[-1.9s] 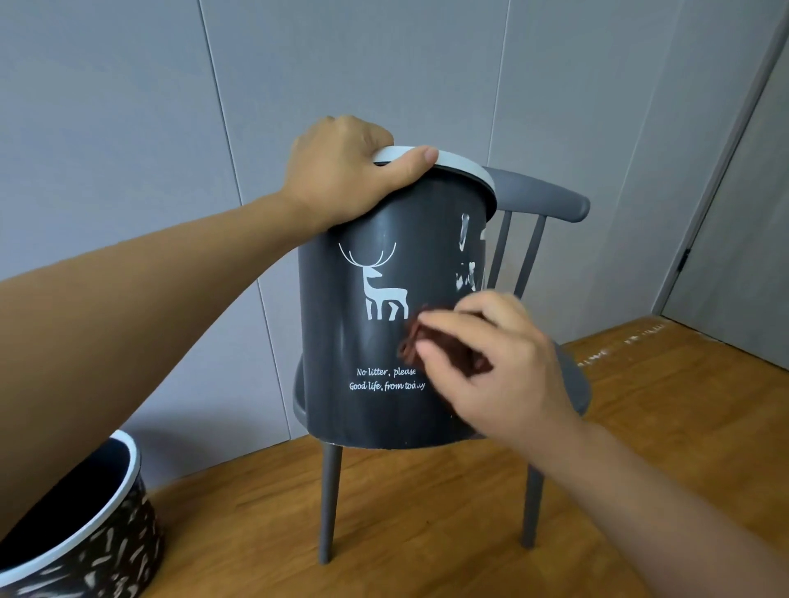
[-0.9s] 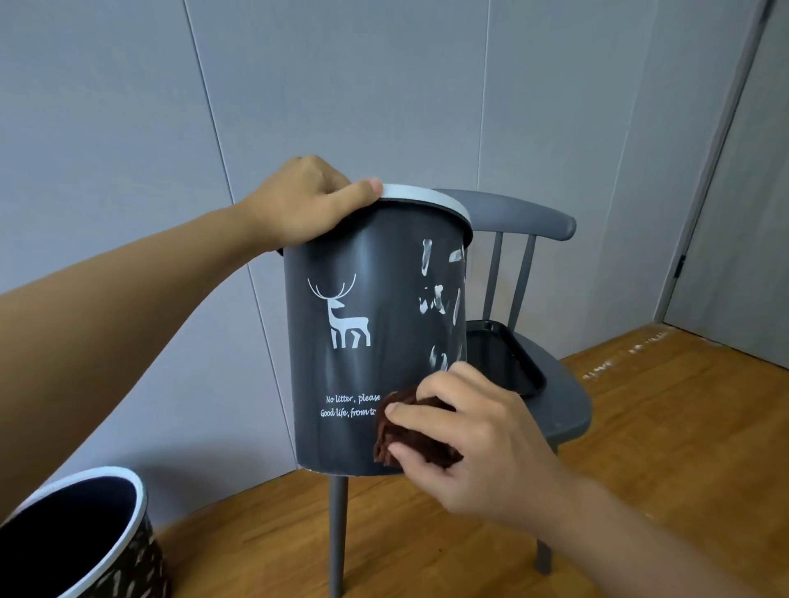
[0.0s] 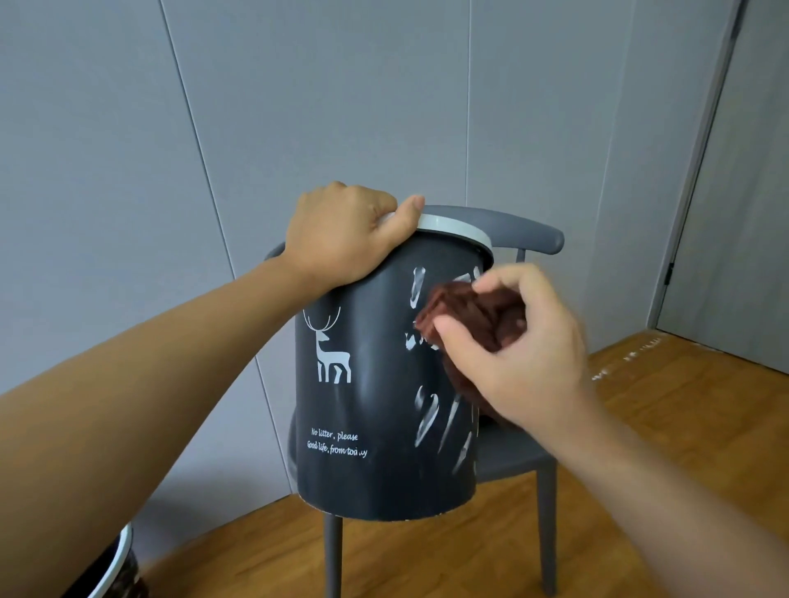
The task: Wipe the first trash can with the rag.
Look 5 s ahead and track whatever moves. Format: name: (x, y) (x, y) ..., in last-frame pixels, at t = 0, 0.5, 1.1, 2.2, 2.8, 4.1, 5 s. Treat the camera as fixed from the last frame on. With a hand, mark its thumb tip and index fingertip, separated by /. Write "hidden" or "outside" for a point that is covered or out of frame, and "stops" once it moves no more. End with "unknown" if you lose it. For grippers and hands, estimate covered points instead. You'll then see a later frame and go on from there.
black trash can with deer print: (388, 367) (378, 370) (373, 373) (375, 372) (375, 367) (373, 364) (369, 364)
brown rag: (475, 323) (422, 304) (421, 283) (424, 321) (421, 326) (437, 300) (404, 422)
left hand: (414, 199)/(356, 228) (389, 197)/(334, 232) (388, 197)/(337, 238) (404, 214)/(341, 235) (405, 212)/(340, 232) (395, 211)/(334, 232) (389, 210)/(329, 234)
right hand: (442, 320)/(482, 289) (407, 318)/(422, 268) (405, 283)/(412, 254) (404, 324)/(402, 293) (405, 332)/(401, 302) (414, 293)/(415, 270) (398, 437)/(379, 403)

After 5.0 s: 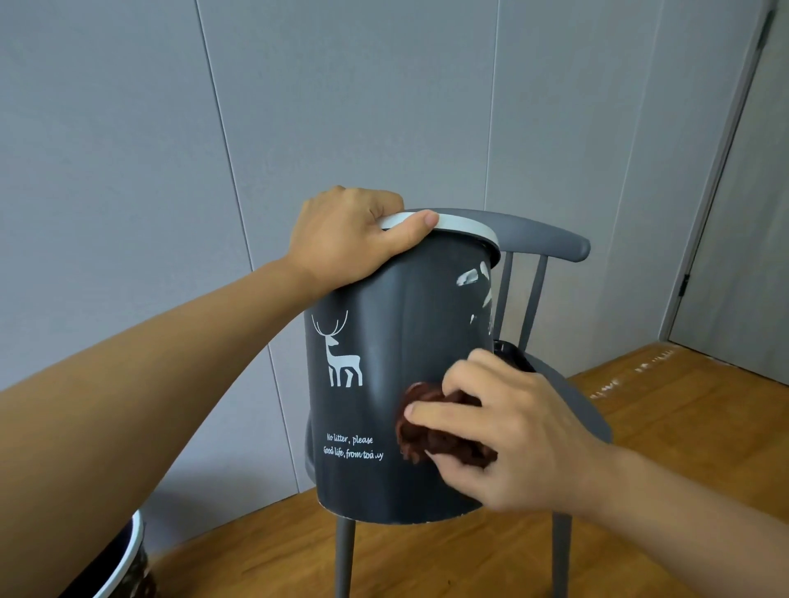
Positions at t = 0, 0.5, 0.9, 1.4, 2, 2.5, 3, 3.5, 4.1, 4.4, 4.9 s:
black trash can with deer print: (399, 367) (393, 360) (396, 359) (396, 356) (394, 353) (394, 352) (394, 350) (389, 351) (393, 363) (433, 373) (435, 381)
brown rag: (438, 428) (431, 404) (447, 323) (452, 351) (462, 375) (443, 383) (437, 366) (469, 406) (434, 428) (510, 375) (500, 290)
left hand: (427, 212)/(364, 234) (416, 209)/(354, 230) (418, 209)/(355, 230) (417, 208)/(353, 228) (411, 205)/(350, 230) (413, 208)/(350, 229) (414, 206)/(349, 226) (396, 205)/(355, 237) (437, 199)/(379, 222) (447, 204)/(387, 235) (442, 209)/(389, 244)
right hand: (431, 443)/(412, 408) (420, 422)/(405, 374) (437, 329)/(431, 289) (444, 356)/(439, 312) (451, 379)/(447, 340) (434, 392)/(424, 348) (430, 375)/(424, 334) (459, 412)/(460, 370) (428, 447)/(418, 390) (484, 394)/(509, 333) (510, 288)/(500, 253)

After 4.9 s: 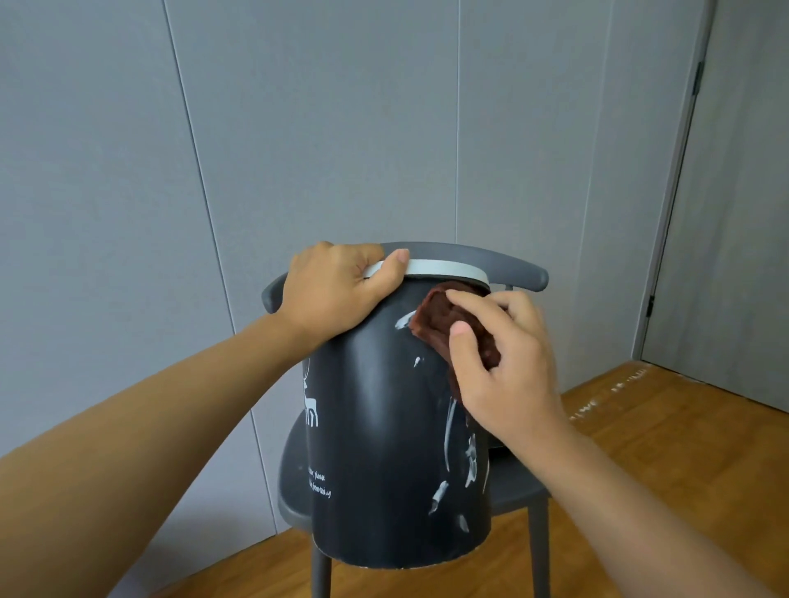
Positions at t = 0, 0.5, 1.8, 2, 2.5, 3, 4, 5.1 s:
brown rag: (452, 325) (490, 317) (469, 341) (460, 336) (475, 333) (469, 345) (472, 328) (463, 331)
left hand: (399, 253)/(352, 284) (398, 250)/(347, 280) (406, 255)/(356, 287) (405, 254)/(353, 285) (404, 256)/(353, 285) (406, 257)/(352, 289) (419, 257)/(364, 287) (410, 256)/(355, 283)
right hand: (460, 325)/(453, 291) (471, 327)/(502, 281) (455, 333)/(465, 298) (442, 338)/(446, 303) (462, 337)/(463, 296) (454, 350)/(451, 316) (464, 333)/(458, 299) (458, 341)/(445, 310)

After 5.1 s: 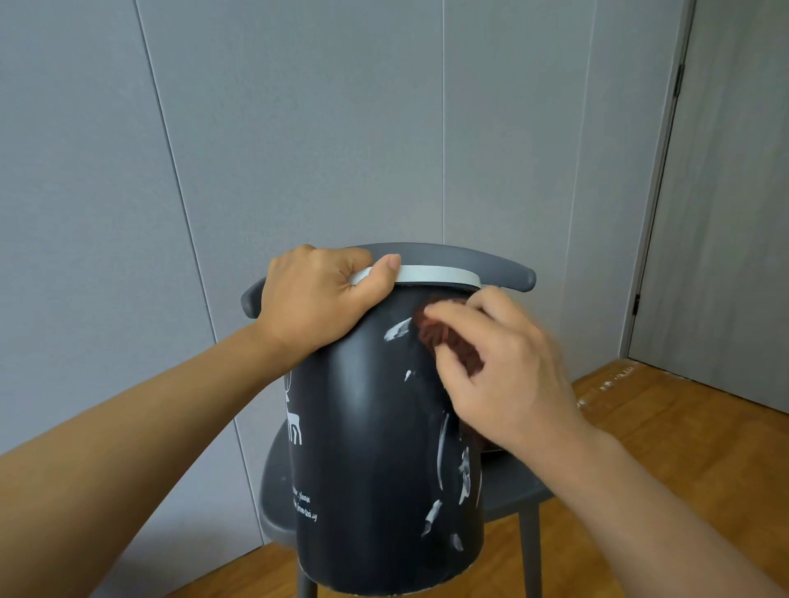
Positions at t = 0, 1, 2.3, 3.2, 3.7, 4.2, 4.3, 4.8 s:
brown rag: (448, 335) (426, 360) (427, 343) (412, 373) (413, 379) (404, 328) (406, 338) (411, 348)
left hand: (391, 257)/(334, 286) (399, 255)/(344, 287) (394, 252)/(353, 284) (381, 247)/(345, 287) (383, 249)/(335, 285) (379, 248)/(332, 286) (381, 249)/(335, 287) (382, 247)/(349, 288)
right hand: (442, 346)/(429, 313) (425, 372)/(408, 343) (409, 341)/(401, 318) (422, 395)/(394, 333) (407, 402)/(402, 338) (397, 362)/(383, 315) (397, 356)/(391, 303) (405, 357)/(403, 323)

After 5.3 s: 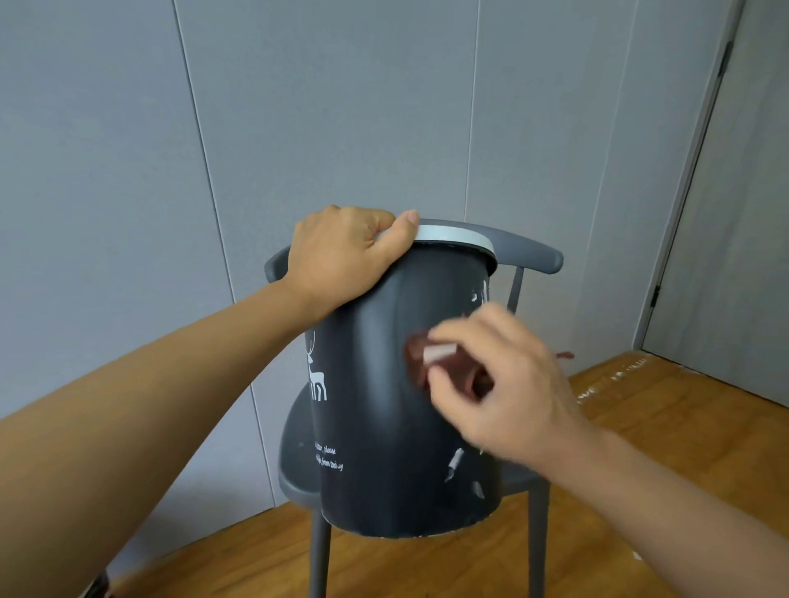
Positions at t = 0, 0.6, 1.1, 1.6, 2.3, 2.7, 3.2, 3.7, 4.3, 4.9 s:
black trash can with deer print: (402, 381) (387, 370) (386, 369) (382, 360) (385, 358) (380, 363) (378, 363) (370, 363) (363, 362) (360, 364)
brown rag: (445, 365) (440, 426) (464, 339) (423, 455) (426, 369) (444, 377) (443, 448) (438, 437) (438, 391) (403, 504)
left hand: (410, 214)/(358, 247) (375, 212)/(333, 246) (423, 219)/(371, 238) (414, 217)/(364, 234) (422, 218)/(368, 235) (408, 217)/(358, 237) (401, 219)/(354, 240) (381, 218)/(334, 242) (362, 218)/(319, 243) (357, 218)/(312, 246)
right hand: (433, 368)/(435, 333) (423, 426)/(426, 396) (449, 331)/(458, 305) (406, 450)/(410, 426) (412, 365)/(418, 344) (428, 371)/(434, 352) (420, 442)/(426, 425) (420, 428)/(423, 410) (427, 383)/(432, 368) (386, 499)/(390, 481)

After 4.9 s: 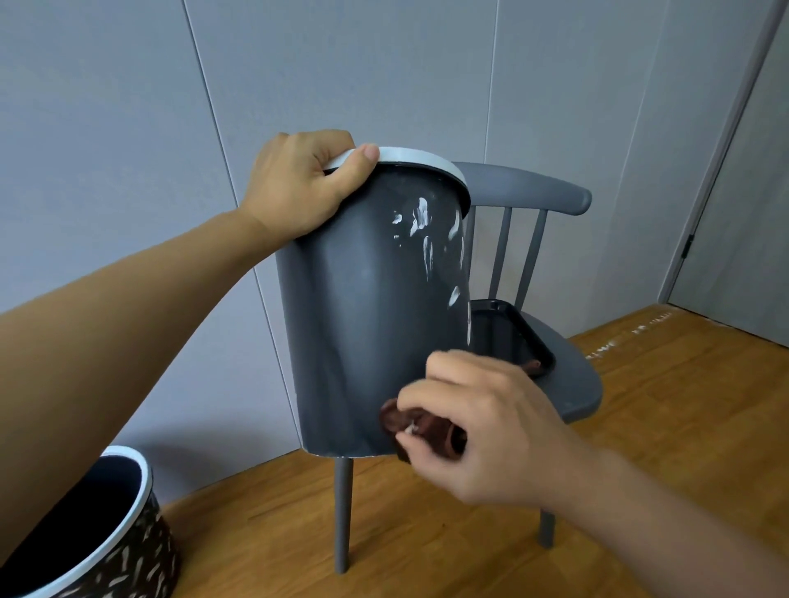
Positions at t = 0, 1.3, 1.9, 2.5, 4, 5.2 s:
black trash can with deer print: (376, 302) (384, 327) (386, 324) (390, 327) (383, 321) (370, 313)
brown rag: (420, 430) (433, 225) (423, 231) (469, 210) (433, 318) (411, 394)
left hand: (369, 146)/(323, 179) (398, 136)/(345, 175) (403, 133)/(354, 179) (417, 135)/(369, 182) (397, 132)/(346, 172) (355, 146)/(365, 160)
right hand: (404, 426)/(408, 410) (415, 239)/(433, 201) (411, 229)/(415, 208) (447, 194)/(457, 188) (412, 315)/(416, 295) (396, 402)/(396, 373)

